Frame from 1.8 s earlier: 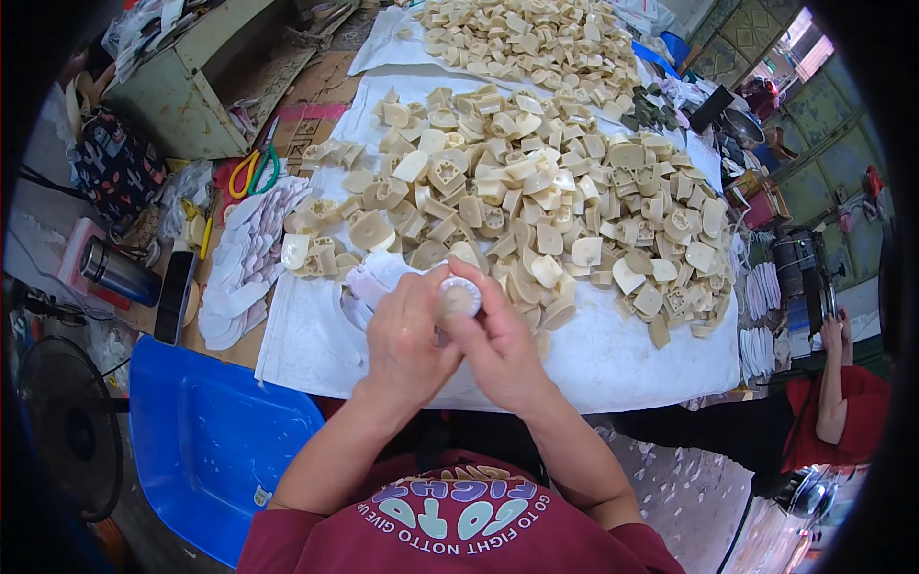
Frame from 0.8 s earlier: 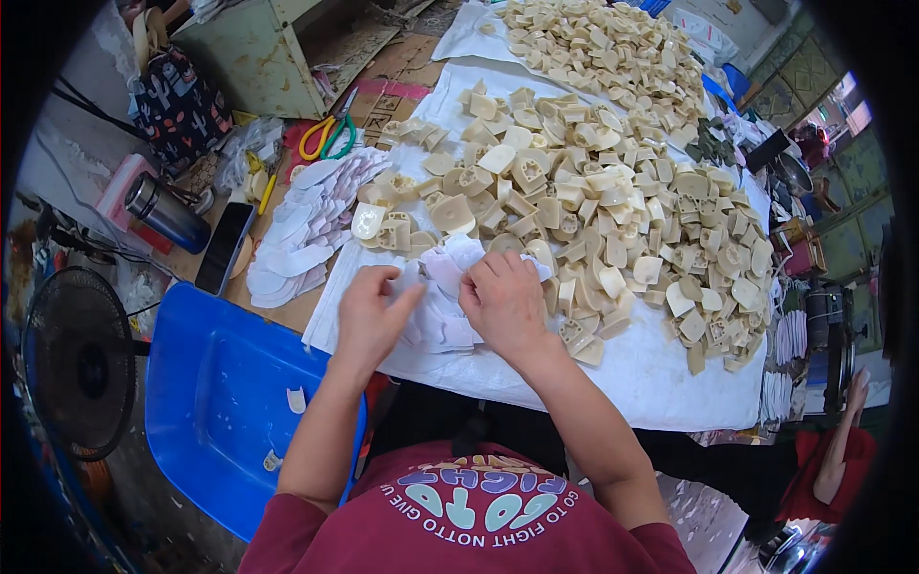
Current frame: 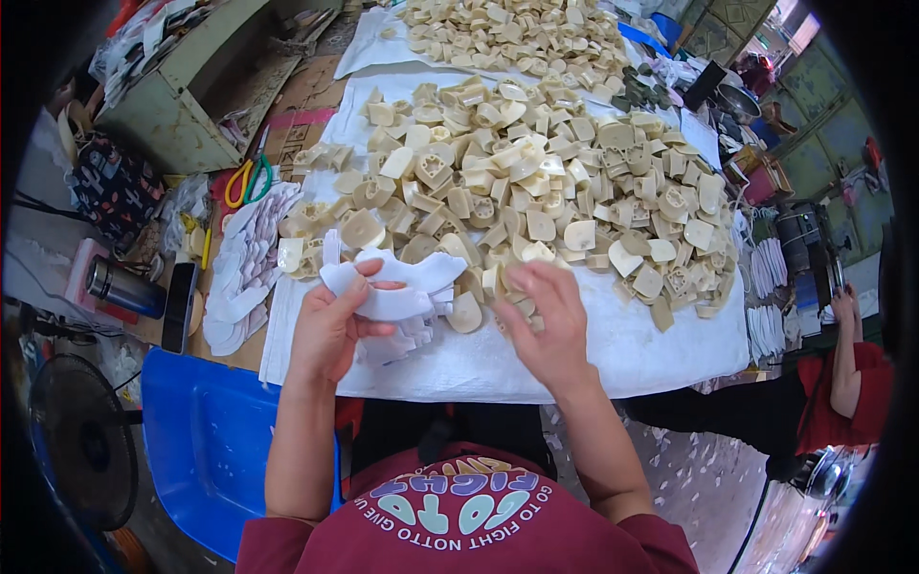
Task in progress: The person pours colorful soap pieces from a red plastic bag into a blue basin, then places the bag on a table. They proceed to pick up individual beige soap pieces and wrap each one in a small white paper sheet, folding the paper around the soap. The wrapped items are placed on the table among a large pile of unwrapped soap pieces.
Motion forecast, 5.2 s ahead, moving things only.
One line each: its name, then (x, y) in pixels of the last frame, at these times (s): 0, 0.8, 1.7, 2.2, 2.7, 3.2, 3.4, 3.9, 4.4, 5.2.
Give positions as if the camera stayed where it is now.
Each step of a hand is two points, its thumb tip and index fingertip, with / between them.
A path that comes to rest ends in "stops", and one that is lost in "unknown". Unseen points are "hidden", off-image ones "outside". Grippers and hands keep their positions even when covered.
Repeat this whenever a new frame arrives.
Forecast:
beige heel-shaped piece: hidden (561, 263) (469, 321) (466, 322) (467, 299) stops
curved white wrapping strip: (376, 296) (482, 214) (436, 272) (430, 284) (437, 279) (458, 301) (465, 308) (443, 309) (422, 302) (439, 303)
left hand: (359, 280)/(373, 264) (483, 206)/(503, 189) (412, 267)/(439, 236) (392, 275)/(443, 238) (435, 280)/(453, 264) (452, 287)/(470, 291) (447, 289)/(459, 267) (437, 270)/(454, 243) (450, 298)/(452, 282) (447, 325)/(454, 310)
right hand: (506, 314)/(527, 268) (558, 278)/(562, 248) (484, 323)/(493, 285) (482, 330)/(488, 301) (489, 324)/(493, 289) (485, 309)/(487, 293) (489, 314)/(491, 293) (466, 307)/(479, 289) (463, 313)/(481, 297) (493, 313)/(479, 279)

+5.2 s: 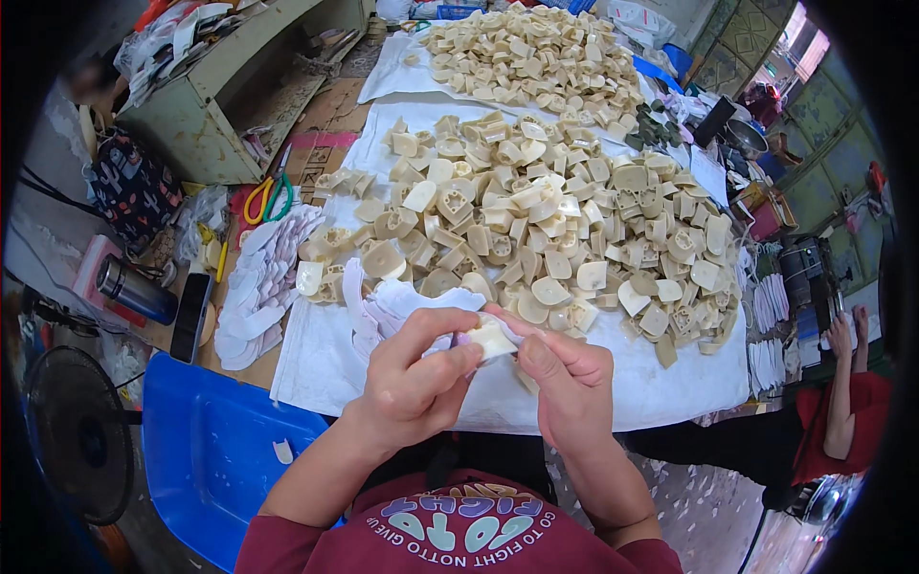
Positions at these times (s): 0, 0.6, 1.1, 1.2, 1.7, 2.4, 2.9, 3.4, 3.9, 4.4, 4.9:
beige heel-shaped piece: (491, 340) (484, 329) (481, 327) (480, 329) (461, 316) (469, 331) (482, 336) (486, 350) (495, 350) (487, 321) (490, 307)
curved white wrapping strip: (465, 339) (484, 333) (461, 330) (464, 332) (476, 318) (470, 326) (474, 333) (477, 360) (485, 359) (482, 303) (475, 297)
left hand: (470, 359)/(481, 347) (483, 335)/(475, 318) (478, 331)/(472, 317) (475, 334)/(476, 317) (470, 303)/(479, 263) (470, 309)/(450, 256) (473, 372)/(448, 262) (471, 369)/(504, 295) (467, 363)/(488, 306) (495, 341)/(472, 303) (496, 325)/(473, 294)
right hand: (516, 351)/(504, 318) (482, 337)/(494, 323) (495, 331)/(489, 310) (497, 332)/(489, 315) (497, 333)/(485, 310) (464, 344)/(460, 288) (475, 365)/(465, 310) (515, 333)/(491, 311) (507, 330)/(491, 314) (512, 296)/(488, 284) (508, 298)/(487, 276)

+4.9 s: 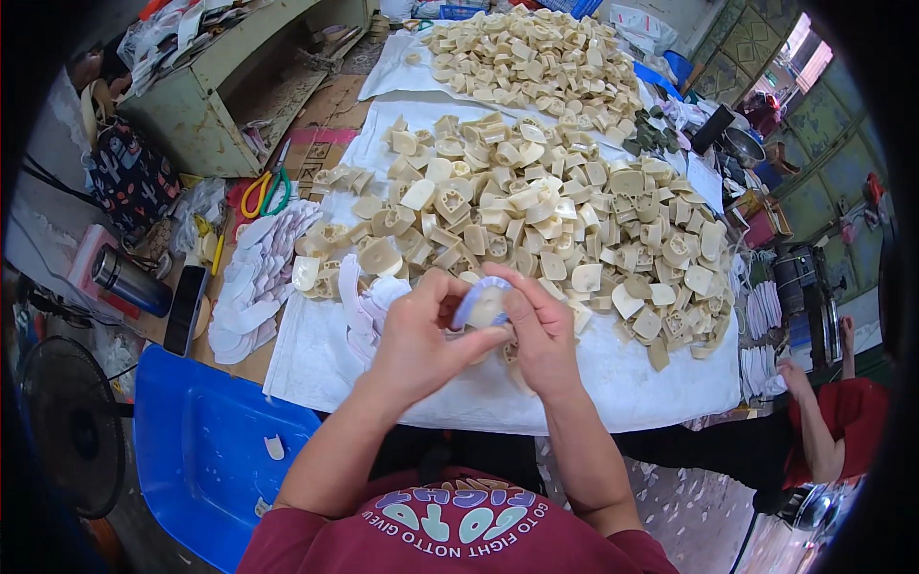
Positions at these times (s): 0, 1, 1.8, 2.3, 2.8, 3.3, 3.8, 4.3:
beige heel-shaped piece: (485, 306) hidden (289, 490) stops
curved white wrapping strip: (471, 296) hidden (289, 491) stops
black smartphone: (187, 309) (187, 309) (187, 309) (173, 249) (186, 229) stops
roll of masking tape: (202, 316) (202, 316) (202, 316) (202, 316) (198, 295) (284, 400) (440, 379) (440, 355)
left hand: (490, 324)/(468, 293) (332, 337)/(368, 347) (203, 356)/(167, 343) (194, 275)/(158, 251) (208, 280)/(181, 262) (252, 365)/(274, 322) (392, 346)/(391, 306) (454, 421)/(443, 396)
right hand: (503, 297)/(483, 276) (371, 360)/(368, 396) (342, 421)/(333, 407) (356, 429)/(351, 415) (383, 403)/(388, 405) (378, 390)/(346, 349) (483, 369)/(481, 361) (552, 336)/(559, 333)

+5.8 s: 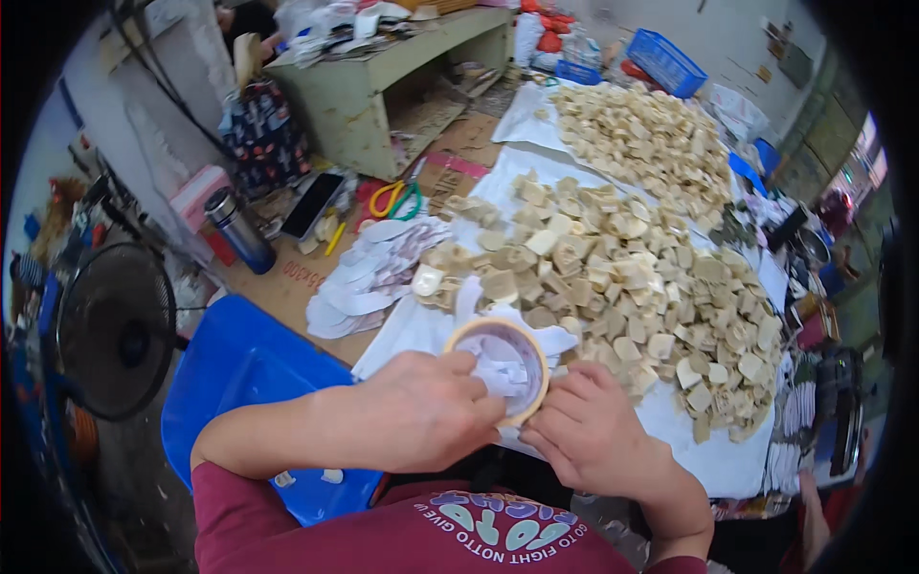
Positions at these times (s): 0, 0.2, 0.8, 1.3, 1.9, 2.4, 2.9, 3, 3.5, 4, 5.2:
roll of masking tape: (495, 372) (484, 420) (275, 284) (289, 295) stops
strip of masking tape: hidden hidden (673, 382) (660, 399) (684, 422) (645, 432) (656, 412) (653, 406) (641, 397) (621, 418) (651, 415)
left hand: (483, 436)/(481, 417) (477, 487)/(463, 468) (288, 290)/(281, 271) (645, 425)/(671, 385) (676, 431)/(678, 439) (659, 415)/(661, 419) (646, 430)/(646, 417) (652, 422)/(658, 402) (596, 411)/(598, 417) (613, 430)/(623, 425) (633, 433)/(638, 408)
right hand: (527, 429)/(540, 422) (526, 478)/(530, 471) (711, 409)/(668, 398) (696, 408)/(655, 384) (689, 405)/(759, 375) (657, 415)/(722, 376) (651, 407)/(710, 357) (647, 408)/(699, 357) (631, 416)/(705, 338) (623, 430)/(686, 350) (656, 403)/(743, 355)

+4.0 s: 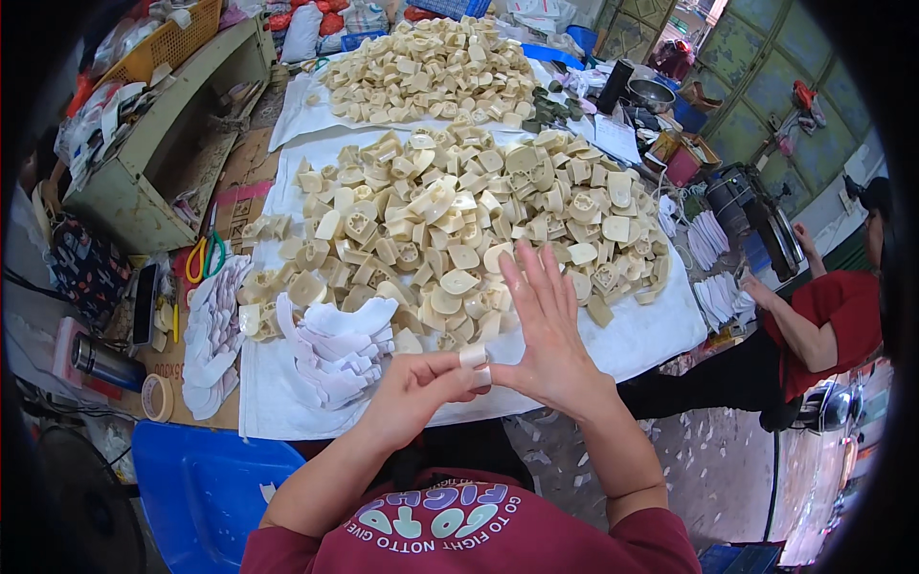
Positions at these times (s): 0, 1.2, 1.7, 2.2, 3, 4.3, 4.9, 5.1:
strip of masking tape: (474, 359) (499, 342) (489, 342) (497, 383) (461, 351) (499, 347) (469, 328) (460, 334)
left hand: (471, 374)/(485, 362) (491, 370)/(481, 342) (481, 362)/(477, 358) (489, 404)/(505, 376) (457, 351)/(470, 364) (484, 381)/(475, 365) (464, 391)/(469, 367) (463, 382)/(475, 359)
right hand: (489, 366)/(505, 257) (504, 325)/(579, 229) (485, 334)/(557, 237) (482, 388)/(460, 292) (468, 383)/(464, 277) (479, 348)/(498, 253) (456, 364)/(503, 241) (455, 363)/(489, 246)

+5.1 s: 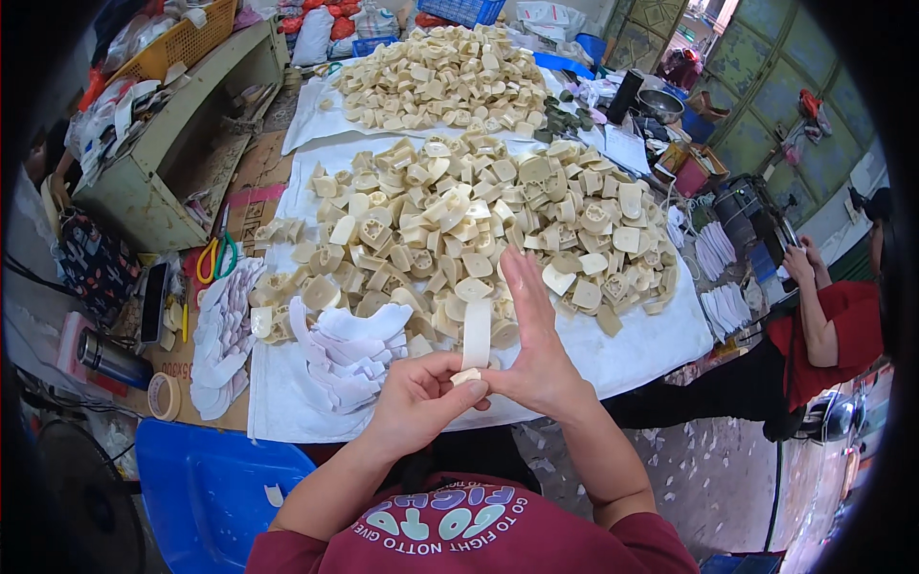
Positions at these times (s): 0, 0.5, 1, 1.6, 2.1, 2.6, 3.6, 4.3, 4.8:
strip of masking tape: (475, 342) (484, 348) (492, 367) (520, 421) (513, 454) (466, 404) (442, 379) (469, 384) (470, 374)
left hand: (478, 388)/(490, 366) (442, 389)/(467, 371) (474, 395)/(464, 385) (493, 423)/(490, 402) (508, 439)/(509, 419) (457, 423)/(469, 392) (423, 370)/(442, 367) (449, 385)/(467, 365) (453, 382)/(470, 371)
right hand: (470, 370)/(506, 256) (471, 345)/(536, 236) (474, 375)/(500, 267) (494, 426)/(417, 344) (474, 466)/(402, 385) (449, 412)/(415, 329) (428, 374)/(459, 281) (464, 377)/(411, 325) (461, 359)/(411, 364)

